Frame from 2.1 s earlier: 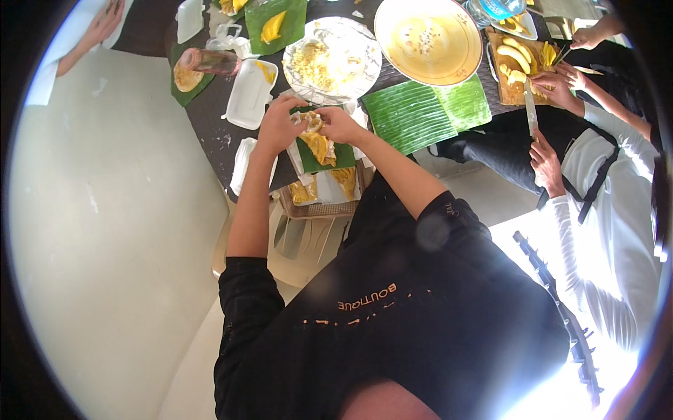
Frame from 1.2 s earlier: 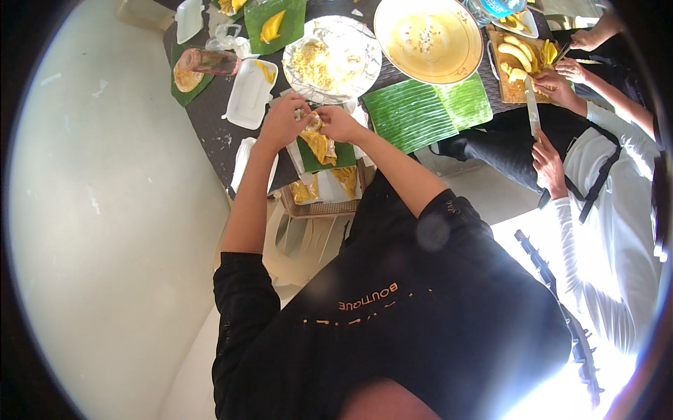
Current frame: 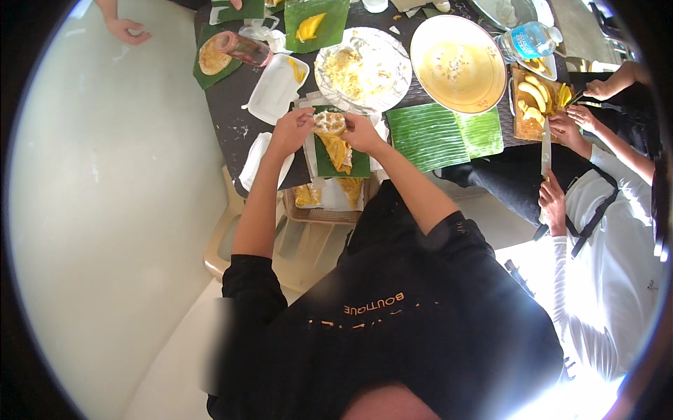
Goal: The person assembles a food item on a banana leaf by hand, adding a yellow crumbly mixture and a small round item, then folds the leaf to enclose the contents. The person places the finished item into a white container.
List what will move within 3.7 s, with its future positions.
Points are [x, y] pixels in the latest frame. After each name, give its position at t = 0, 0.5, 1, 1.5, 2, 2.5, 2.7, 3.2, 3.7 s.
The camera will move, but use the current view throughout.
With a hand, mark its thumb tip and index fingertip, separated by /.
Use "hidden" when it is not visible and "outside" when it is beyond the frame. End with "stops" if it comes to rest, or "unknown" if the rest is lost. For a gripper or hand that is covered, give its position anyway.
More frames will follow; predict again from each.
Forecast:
left hand: [313, 121]/[312, 113] [315, 126]/[307, 109] [330, 148]/[311, 133] [348, 159]/[334, 134] [338, 154]/[332, 136] [343, 155]/[338, 136] [344, 155]/[341, 136] [350, 167]/[347, 144] [352, 178]/[351, 157]
right hand: [340, 136]/[333, 121] [340, 135]/[339, 126] [356, 138]/[353, 125] [352, 139]/[352, 131] stops

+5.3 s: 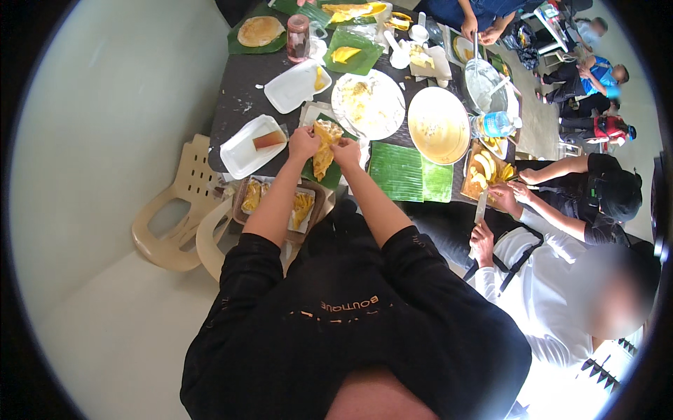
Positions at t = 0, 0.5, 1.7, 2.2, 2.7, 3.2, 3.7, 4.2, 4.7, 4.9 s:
left hand: [318, 136]/[314, 131] [317, 137]/[313, 131] [306, 144]/[299, 137] [301, 155]/[295, 150] [311, 158]/[304, 150] [368, 136]/[363, 130] [370, 163]/[365, 155] [350, 168]/[348, 159] [354, 176]/[354, 165] [355, 179]/[356, 168]
right hand: [332, 146]/[340, 141] [329, 147]/[337, 143] [332, 166]/[344, 163] [331, 158]/[340, 154] [350, 167]/[354, 162] [379, 159]/[379, 157] [377, 158]/[378, 155] [377, 159]/[377, 158] [388, 166]/[386, 164] [390, 168]/[388, 166]

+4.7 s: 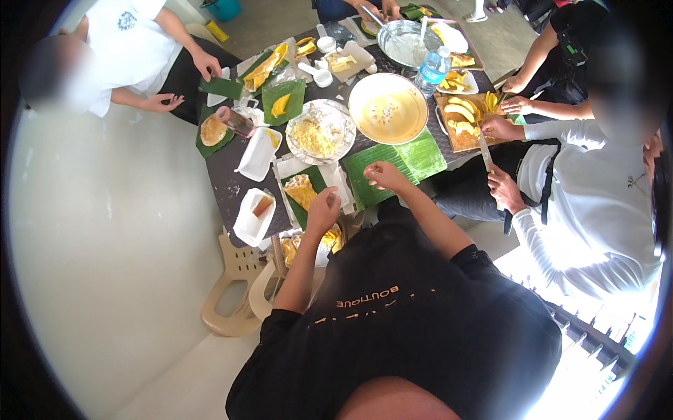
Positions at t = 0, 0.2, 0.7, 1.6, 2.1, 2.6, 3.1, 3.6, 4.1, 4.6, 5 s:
banana slice: hidden hidden hidden hidden hidden [431, 138] [380, 164] [355, 173] [329, 186] [301, 207] [300, 202]
banana slice: hidden hidden hidden hidden hidden hidden hidden hidden [424, 143] [328, 184] [321, 190]
left hand: [339, 199]/[336, 189] [342, 201]/[339, 191] [327, 212]/[324, 202] [457, 130]/[456, 119] [456, 134]/[461, 123] [433, 140]/[429, 129] [384, 165]/[377, 154] [358, 173]/[350, 162] [331, 186]/[324, 179] [301, 208]/[300, 204] [298, 203]/[297, 200]
right hand: [364, 173]/[366, 172] [368, 174]/[369, 172] [356, 177]/[357, 177] [442, 176]/[439, 177] [449, 162]/[445, 162] [441, 148]/[442, 146] [455, 134]/[460, 129] [463, 135]/[468, 131] [423, 138]/[426, 136] [326, 183]/[327, 184] [319, 192]/[320, 190]

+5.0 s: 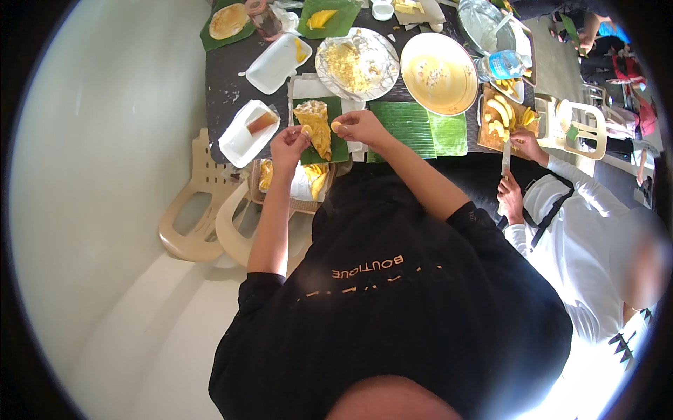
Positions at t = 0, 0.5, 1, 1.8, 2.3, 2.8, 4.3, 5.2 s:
banana slice: [307, 130] [294, 106] [296, 110] [296, 111] [295, 111] [294, 111] [299, 108] hidden
banana slice: [336, 126] [314, 103] [309, 106] hidden hidden hidden hidden hidden
left hand: [305, 131]/[304, 128] [292, 107]/[288, 105] [292, 112]/[293, 110] [289, 116]/[294, 111] [289, 116]/[293, 111] [288, 115]/[291, 112] [296, 111]/[296, 106] [427, 126]/[429, 121]
right hand: [334, 127]/[334, 125] [318, 104]/[316, 100] [313, 107]/[311, 104] [309, 113]/[306, 110] [308, 111]/[305, 108] [308, 113]/[304, 110] [313, 102]/[315, 99] [426, 141]/[429, 140]

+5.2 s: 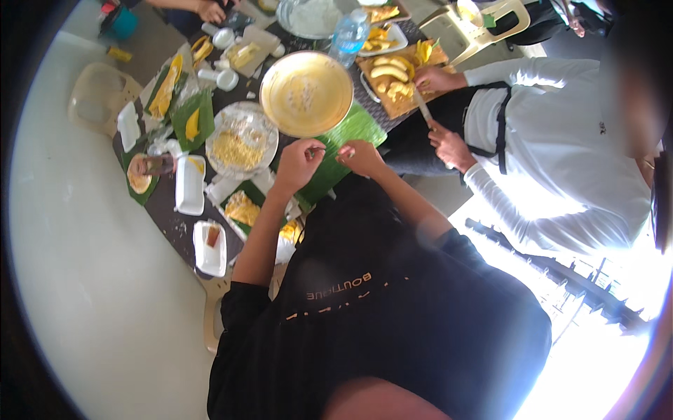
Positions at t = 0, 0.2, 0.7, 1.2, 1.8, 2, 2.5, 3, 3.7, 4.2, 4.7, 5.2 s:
banana slice: hidden hidden hidden hidden [396, 80] [382, 105] [273, 201] [246, 221] [247, 220] [247, 219] [234, 201] [239, 199]
handful of banana slices: hidden hidden hidden hidden hidden hidden [282, 193] [264, 198] [263, 211] [260, 217] [264, 199] [267, 199]
left hand: [321, 153]/[321, 146] [361, 123]/[362, 119] [393, 97]/[394, 84] [389, 95]/[390, 88] [396, 84]/[389, 86] [379, 111]/[372, 111] [281, 196]/[272, 191] [257, 214]/[249, 211] [253, 213]/[248, 208] [248, 219]/[247, 217] [233, 204]/[233, 200] [236, 203]/[236, 201]
right hand: [338, 158]/[342, 153] [359, 149]/[363, 143] [377, 144]/[378, 139] [376, 144]/[378, 139] [394, 119]/[388, 122] [389, 100]/[374, 109] [275, 187]/[273, 194] [255, 206]/[257, 205] [252, 208]/[257, 213] [247, 209]/[254, 219] [259, 197]/[259, 201] [263, 195]/[261, 199]

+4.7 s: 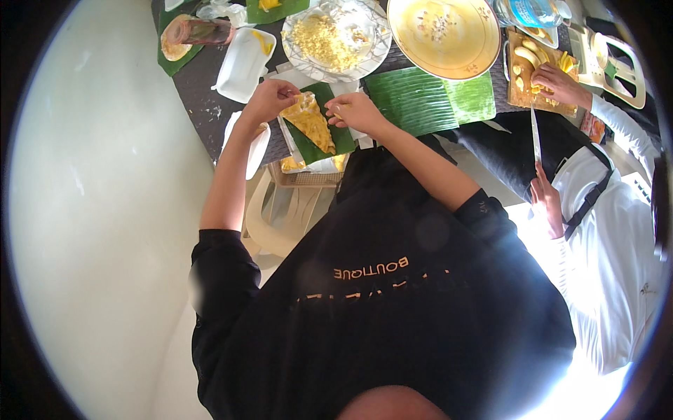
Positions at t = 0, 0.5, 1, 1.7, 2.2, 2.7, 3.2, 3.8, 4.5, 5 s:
handful of banana slices: [336, 110] [340, 111] [344, 104] [340, 103] [318, 80] [336, 97] [336, 97] [333, 98] stops
banana slice: hidden hidden hidden [327, 107] [303, 88] [288, 97] stops
left hand: [294, 100]/[294, 95] [297, 100]/[297, 96] [298, 105]/[301, 96] [299, 94]/[299, 86] [297, 88]/[297, 80] [285, 98]/[286, 93] stops
right hand: [332, 106]/[328, 108] [337, 105]/[331, 108] [338, 107]/[331, 102] [332, 106]/[324, 101] [307, 83]/[304, 78] [323, 101]/[320, 97] [323, 101]/[320, 97] [321, 102]/[319, 100] [324, 109]/[321, 97] [324, 100]/[322, 100]

